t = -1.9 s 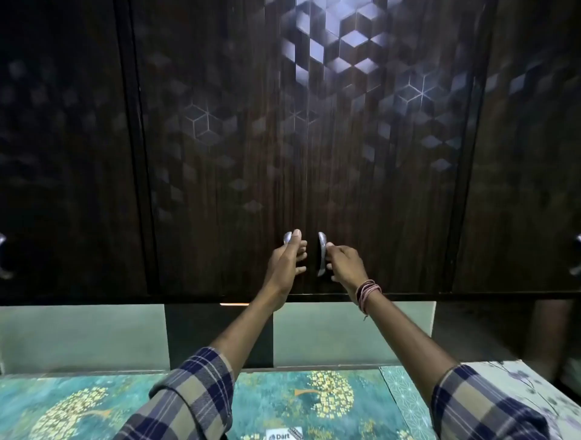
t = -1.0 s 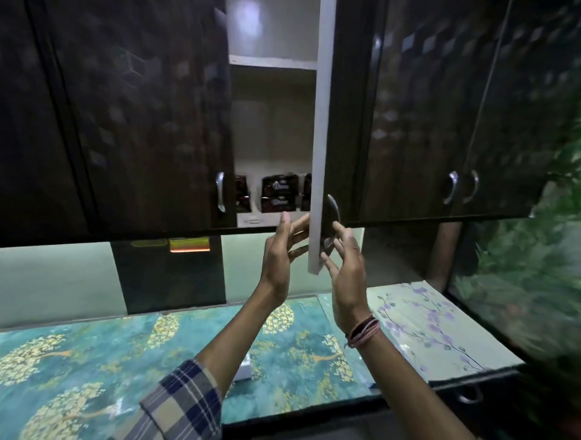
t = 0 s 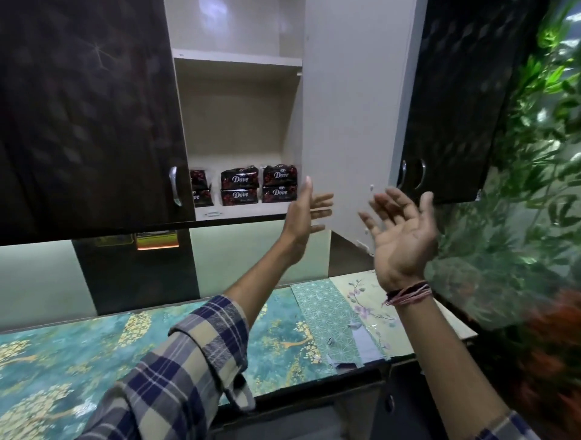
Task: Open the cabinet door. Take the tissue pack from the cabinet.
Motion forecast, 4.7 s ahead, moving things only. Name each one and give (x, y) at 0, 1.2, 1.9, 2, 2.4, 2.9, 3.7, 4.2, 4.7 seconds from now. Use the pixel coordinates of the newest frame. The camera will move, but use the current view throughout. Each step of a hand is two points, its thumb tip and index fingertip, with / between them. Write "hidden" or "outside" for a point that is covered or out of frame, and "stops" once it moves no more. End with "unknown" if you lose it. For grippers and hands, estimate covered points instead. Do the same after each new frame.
dark wooden cabinet door: (100, 113) (102, 132) (52, 157) (20, 159) outside outside stops
left hand: (307, 179)/(336, 198) (145, 176)/(176, 190) outside/(43, 236) outside/(4, 245) outside outside (100, 159)/(126, 165) (112, 158)/(136, 163) (109, 160)/(133, 164)
right hand: (422, 197)/(383, 193) (196, 177)/(178, 189) (112, 217)/(77, 233) (79, 222)/(40, 243) outside (12, 229)/outside (199, 146)/(196, 159) unknown

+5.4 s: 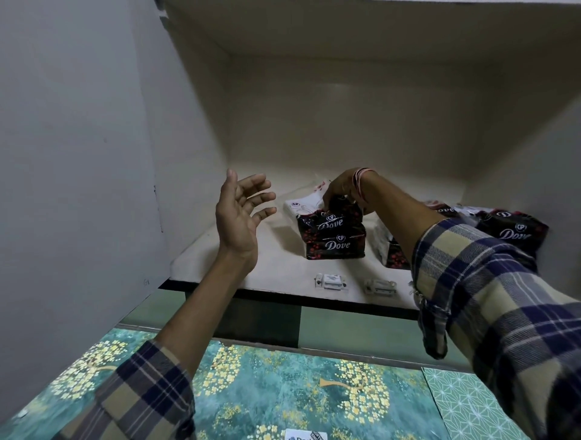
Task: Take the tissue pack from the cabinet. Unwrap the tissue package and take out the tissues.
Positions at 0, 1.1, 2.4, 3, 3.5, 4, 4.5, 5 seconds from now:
Dove plastic tissue package: (323, 214) (329, 344) (256, 426) (254, 430) (256, 439) outside outside outside
stack of white tissues: hidden hidden hidden hidden (264, 427) (260, 430) (266, 426) (259, 416)
left hand: (234, 175)/(265, 182) (215, 303)/(252, 300) (244, 433)/(236, 432) (237, 429)/(233, 423) (240, 430)/(241, 428) (233, 430)/(236, 429) (217, 435)/(216, 430) outside
right hand: (328, 207)/(334, 205) (335, 359)/(335, 346) (309, 404)/(312, 403) (289, 424)/(279, 422) (259, 432)/(261, 438) (259, 437)/(256, 439) (269, 437)/(271, 437) (266, 427)/(267, 422)

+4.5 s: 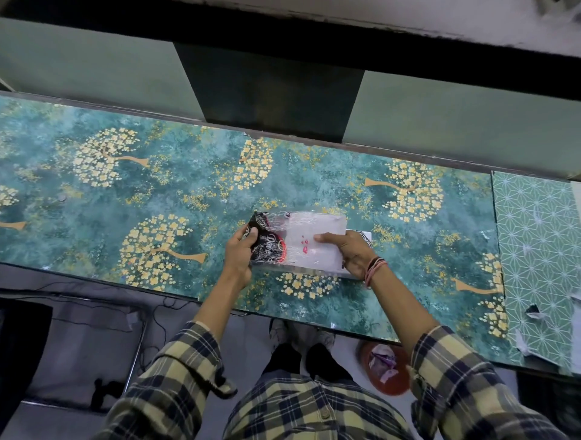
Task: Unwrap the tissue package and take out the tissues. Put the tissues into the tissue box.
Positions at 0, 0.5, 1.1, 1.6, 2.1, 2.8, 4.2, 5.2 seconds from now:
Dove plastic tissue package: (277, 241) (266, 259) (247, 243) (268, 248) stops
stack of white tissues: (314, 241) (306, 234) (277, 259) (282, 259) stops
white tissue box with stickers: (360, 249) (360, 249) (360, 249) (348, 250) (349, 250) (348, 259) (355, 269) (355, 269)
gray square tissue box lid: hidden hidden hidden hidden hidden hidden (315, 243) (351, 227)
left hand: (257, 232)/(256, 226) (252, 245)/(249, 240) (251, 249)/(245, 239) (286, 264)/(286, 251) (316, 237)/(310, 235) (334, 248)/(337, 244) (300, 227)/(319, 233) (268, 254)/(264, 250)
right hand: (314, 242)/(315, 238) (311, 234)/(310, 228) (278, 254)/(300, 251) (317, 253)/(358, 231) (349, 244)/(351, 236) (352, 257)/(349, 237) (385, 265)/(377, 274) (363, 227)/(363, 227)

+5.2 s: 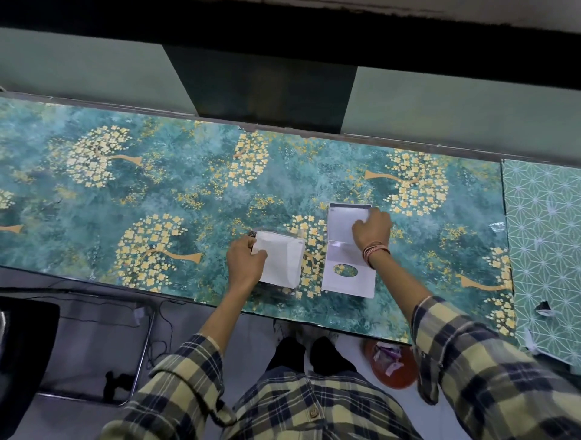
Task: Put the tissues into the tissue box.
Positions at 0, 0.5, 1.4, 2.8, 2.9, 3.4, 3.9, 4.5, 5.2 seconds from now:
stack of white tissues: (278, 259) (276, 258) (280, 255) (285, 252) (284, 248) (305, 248) (324, 260) (337, 266) (357, 272)
left hand: (263, 254)/(259, 249) (270, 252)/(256, 247) (283, 237)/(278, 256) (277, 246)/(278, 253) (275, 241)/(276, 248) (292, 234)/(301, 240) (314, 234)/(316, 238) (328, 231)/(328, 241) (337, 267)/(339, 264)
right hand: (361, 224)/(362, 224) (294, 271)/(291, 267) (301, 271)/(294, 258) (300, 252)/(302, 249) (314, 240)/(322, 239) (350, 216)/(314, 227) (334, 237)/(325, 241) (354, 239)/(339, 246) (363, 255)/(357, 257)

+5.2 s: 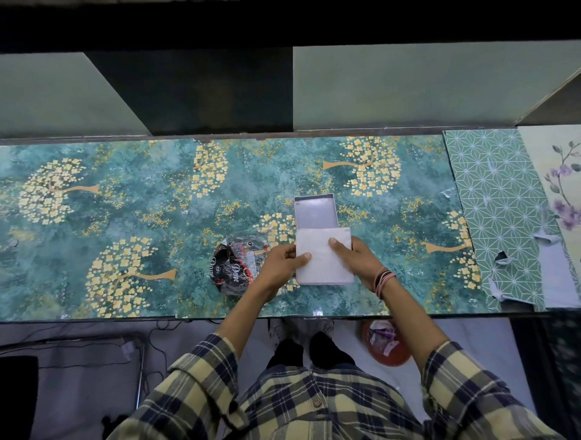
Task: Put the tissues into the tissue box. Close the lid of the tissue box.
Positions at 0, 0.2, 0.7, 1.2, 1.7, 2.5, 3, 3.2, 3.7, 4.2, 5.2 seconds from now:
left hand: (308, 255)/(309, 252) (308, 258)/(307, 254) (309, 255)/(306, 255) (308, 250)/(301, 248) (316, 266)/(314, 252) (312, 266)/(313, 246) (311, 264)/(307, 238) (309, 268)/(307, 238) (311, 268)/(306, 251) (302, 259)/(297, 256) (295, 216)/(301, 217)
right hand: (330, 239)/(325, 243) (336, 250)/(334, 244) (334, 247)/(333, 244) (333, 247)/(338, 240) (335, 260)/(331, 244) (331, 264)/(323, 246) (328, 265)/(325, 239) (329, 267)/(325, 239) (328, 269)/(325, 242) (335, 225)/(345, 224) (329, 226)/(335, 218)

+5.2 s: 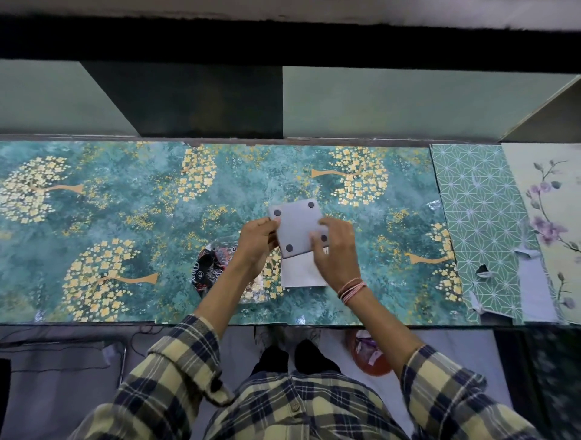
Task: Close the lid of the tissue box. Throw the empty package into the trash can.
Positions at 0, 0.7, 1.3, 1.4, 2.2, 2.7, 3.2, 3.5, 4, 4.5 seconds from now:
white tissue box with stickers: (304, 266) (304, 266) (304, 266) (304, 266) (304, 252) (310, 249) (304, 239) (303, 247) (307, 254) (307, 256)
gray square tissue box lid: (299, 227) (305, 260) (305, 260) (305, 260) (303, 256) hidden hidden hidden hidden hidden
left hand: (279, 223)/(285, 225) (284, 259)/(282, 263) (283, 261)/(280, 266) (283, 261)/(281, 266) (281, 263)/(280, 242) (285, 233)/(291, 237) (289, 249)/(289, 248) (286, 245)/(289, 252) (290, 256)/(296, 259) (290, 256)/(295, 264)
right hand: (312, 234)/(319, 227) (324, 259)/(326, 265) (326, 259)/(328, 265) (325, 260)/(328, 266) (326, 240)/(321, 246) (327, 242)/(332, 240) (326, 241)/(326, 237) (321, 229)/(322, 230) (324, 251)/(317, 257) (323, 253)/(317, 260)

